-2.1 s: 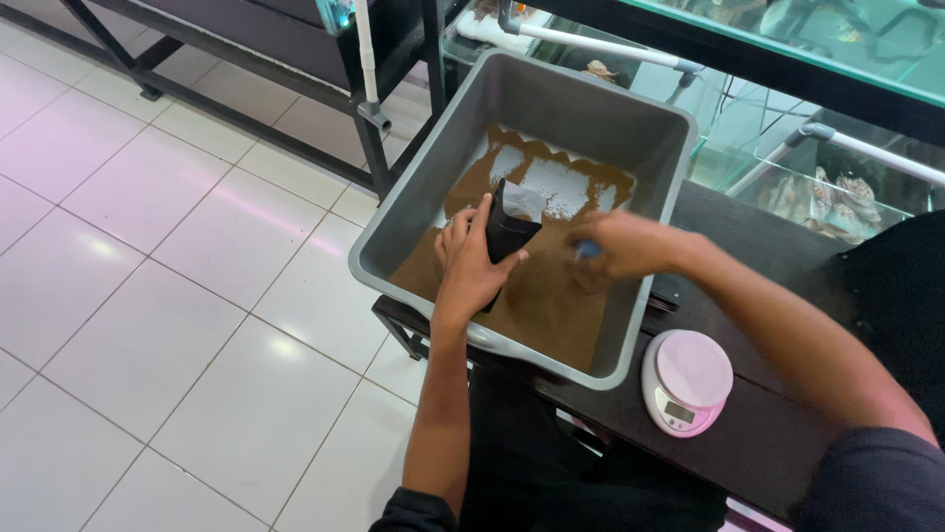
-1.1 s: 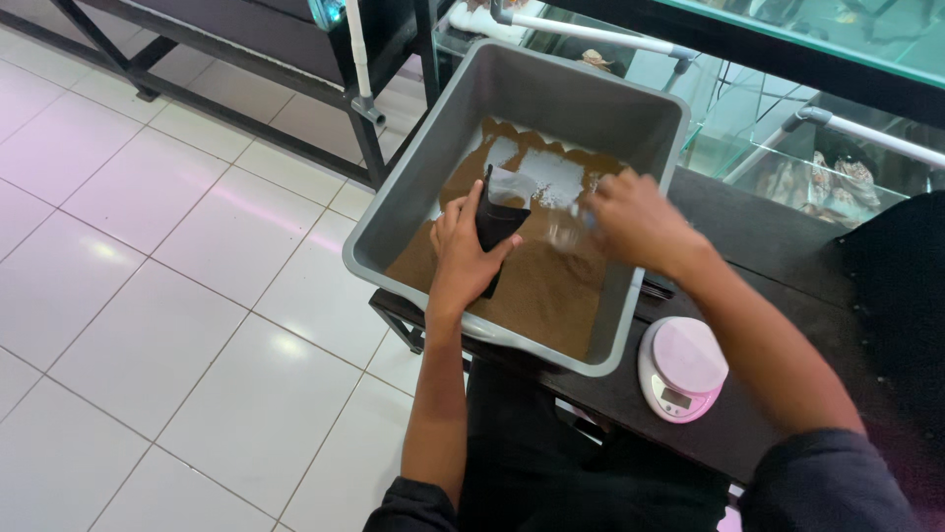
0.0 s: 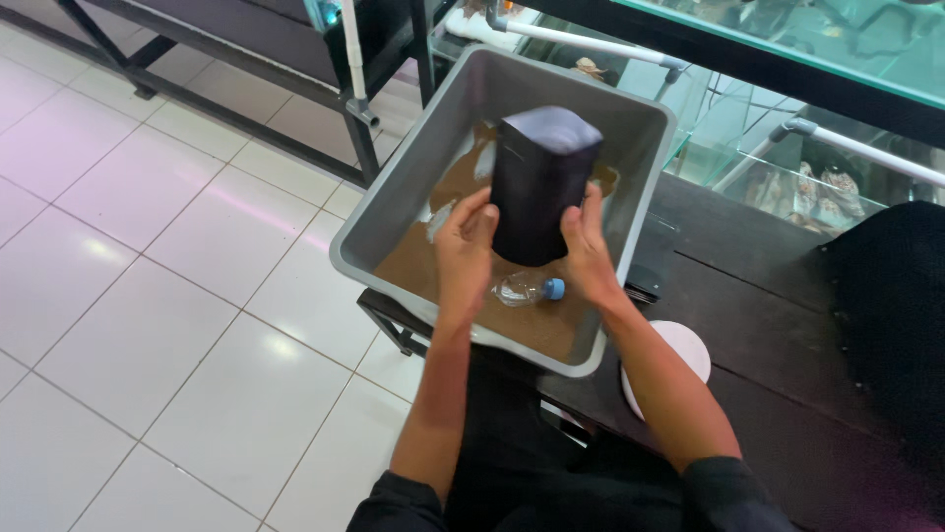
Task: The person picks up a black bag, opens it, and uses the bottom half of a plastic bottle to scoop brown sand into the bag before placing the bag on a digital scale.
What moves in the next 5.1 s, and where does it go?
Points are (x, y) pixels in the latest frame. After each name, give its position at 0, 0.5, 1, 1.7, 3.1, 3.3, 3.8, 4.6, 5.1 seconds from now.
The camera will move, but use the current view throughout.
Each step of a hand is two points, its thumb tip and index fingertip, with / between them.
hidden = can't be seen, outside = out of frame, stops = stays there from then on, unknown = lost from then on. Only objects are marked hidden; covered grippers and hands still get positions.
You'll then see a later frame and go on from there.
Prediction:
black stand-up pouch: (539, 185) (599, 206) (782, 280) (831, 407) (810, 424) (812, 421) (825, 412) (708, 339) (705, 343)
left hand: (494, 217)/(495, 194) (547, 238)/(548, 222) (715, 285)/(723, 275) (780, 385)/(794, 384) (809, 390)/(831, 372) (796, 387)/(812, 370) (800, 388)/(806, 383) (677, 327)/(681, 321) (631, 308)/(637, 308)
right hand: (572, 210)/(570, 187) (649, 226)/(641, 218) (843, 312)/(825, 307) (894, 441)/(876, 428) (836, 443)/(834, 422) (841, 438)/(848, 415) (843, 431)/(841, 430) (723, 356)/(726, 359) (769, 366)/(761, 351)

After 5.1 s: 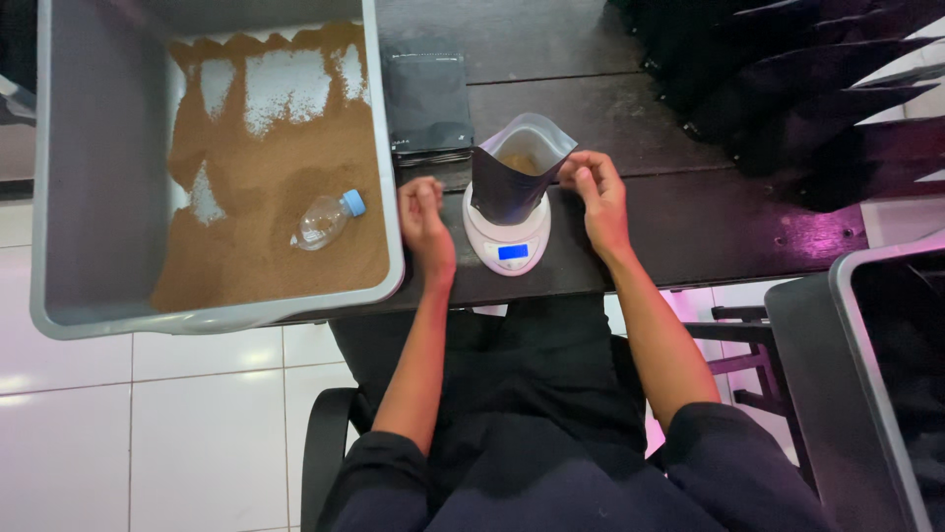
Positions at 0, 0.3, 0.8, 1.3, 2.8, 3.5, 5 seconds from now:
black stand-up pouch: (515, 171) (515, 171) (515, 171) (510, 166) (406, 113) (517, 124) (525, 178)
left hand: (422, 180)/(431, 175) (428, 193)/(437, 200) (439, 190)/(442, 187) (469, 178)/(472, 172) (419, 173)/(371, 173) (463, 171)/(456, 120) (428, 195)/(447, 168)
right hand: (579, 162)/(568, 150) (590, 169)/(586, 156) (562, 183)/(557, 171) (542, 185)/(545, 187) (479, 149)/(482, 73) (503, 211)/(523, 143) (580, 185)/(571, 151)

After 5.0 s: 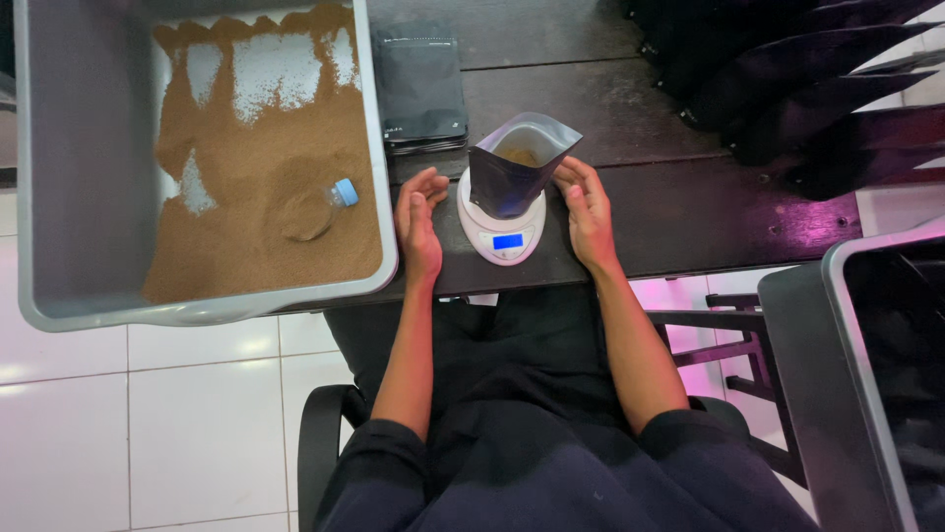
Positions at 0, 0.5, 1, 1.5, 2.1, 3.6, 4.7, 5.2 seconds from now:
black stand-up pouch: (515, 167) (511, 167) (454, 102) (399, 105) (391, 106) (516, 166) (513, 165) (452, 120)
left hand: (415, 185)/(435, 157) (480, 177)/(476, 166) (431, 153)/(421, 141) (410, 163)/(387, 162) (408, 163)/(385, 153) (437, 178)/(441, 138) (485, 177)/(482, 166) (437, 156)/(418, 141)
right hand: (570, 174)/(562, 140) (528, 188)/(535, 185) (496, 182)/(534, 104) (472, 146)/(458, 56) (464, 142)/(430, 51) (589, 174)/(556, 131) (537, 182)/(541, 179) (501, 178)/(523, 93)

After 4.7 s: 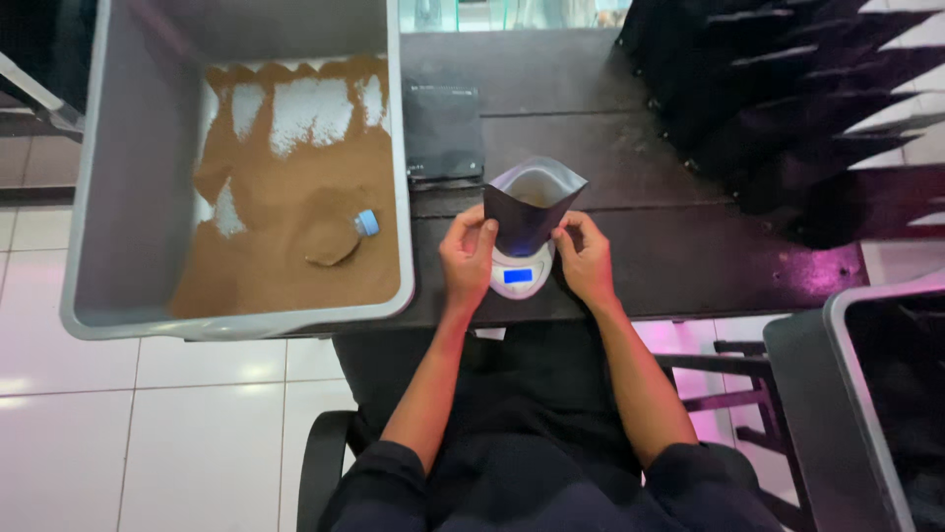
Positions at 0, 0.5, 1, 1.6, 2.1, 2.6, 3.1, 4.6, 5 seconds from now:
black stand-up pouch: (527, 208) (474, 166) (427, 151) (433, 148) (472, 157) (528, 206) (525, 208) (465, 153) (432, 146)
left hand: (501, 219)/(498, 208) (458, 198)/(441, 184) (444, 202)/(435, 187) (443, 201)/(437, 186) (464, 205)/(433, 177) (503, 234)/(487, 195) (456, 232)/(450, 198) (441, 192)/(433, 179) (433, 197)/(420, 182)
right hand: (549, 225)/(553, 223) (516, 220)/(540, 146) (490, 190)/(474, 112) (494, 188)/(481, 110) (498, 236)/(516, 170) (510, 270)/(539, 200) (589, 222)/(571, 185) (495, 226)/(529, 149) (486, 198)/(479, 111)

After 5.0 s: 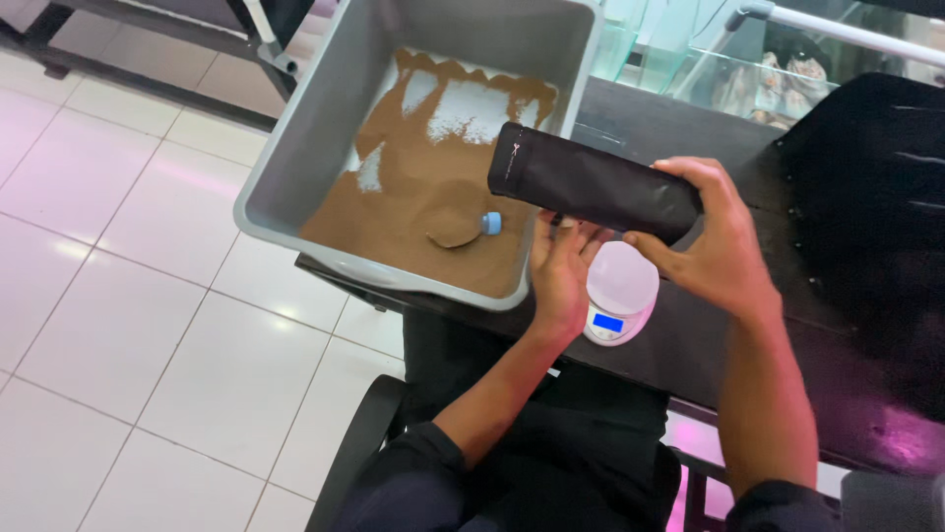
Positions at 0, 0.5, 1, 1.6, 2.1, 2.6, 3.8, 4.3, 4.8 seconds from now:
black stand-up pouch: (594, 183) (583, 179) (589, 180) (653, 248) (654, 260) (654, 260) (741, 278) (751, 304) (760, 302)
left hand: (573, 227)/(564, 210) (576, 227)/(569, 215) (576, 231)/(557, 210) (616, 263)/(620, 228) (589, 273)/(593, 227) (582, 262)/(583, 229) (722, 261)/(729, 257) (741, 286)/(732, 277) (760, 323)/(754, 283)
right hand: (632, 246)/(664, 169) (632, 232)/(636, 154) (627, 244)/(662, 179) (614, 299)/(662, 260) (689, 295)/(689, 262) (687, 295)/(691, 267) (771, 291)/(774, 292) (781, 327)/(785, 330) (735, 319)/(784, 293)

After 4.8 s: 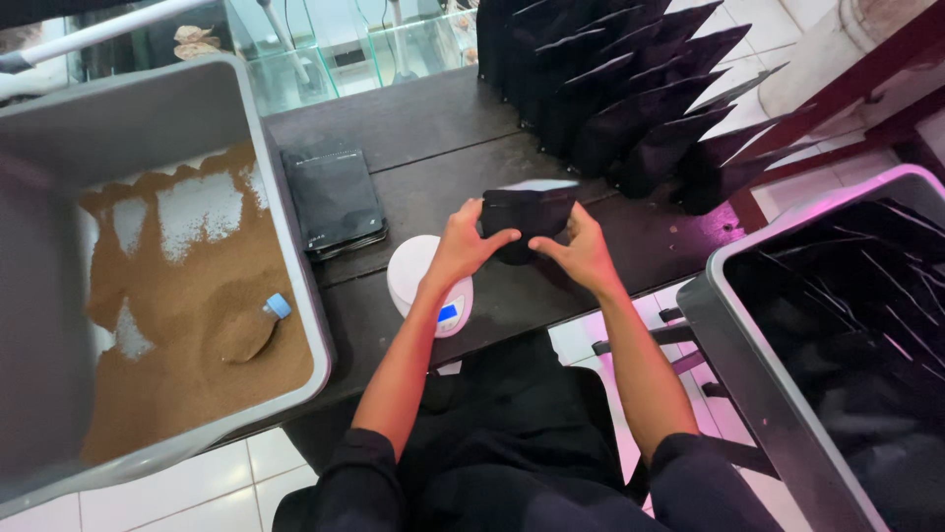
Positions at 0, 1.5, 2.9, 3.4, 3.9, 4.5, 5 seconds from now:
black stand-up pouch: (527, 220) (530, 221) (522, 227) (528, 229) (608, 176) (650, 176) (668, 166)
left hand: (531, 240)/(510, 211) (532, 214)/(528, 204) (531, 217)/(526, 210) (533, 255)/(511, 241) (612, 203)/(591, 195) (646, 210)/(633, 173) (658, 196)/(647, 168)
right hand: (518, 246)/(537, 203) (544, 212)/(544, 208) (521, 221)/(533, 214) (513, 264)/(534, 214) (588, 211)/(641, 165) (630, 207)/(686, 176) (648, 202)/(686, 184)

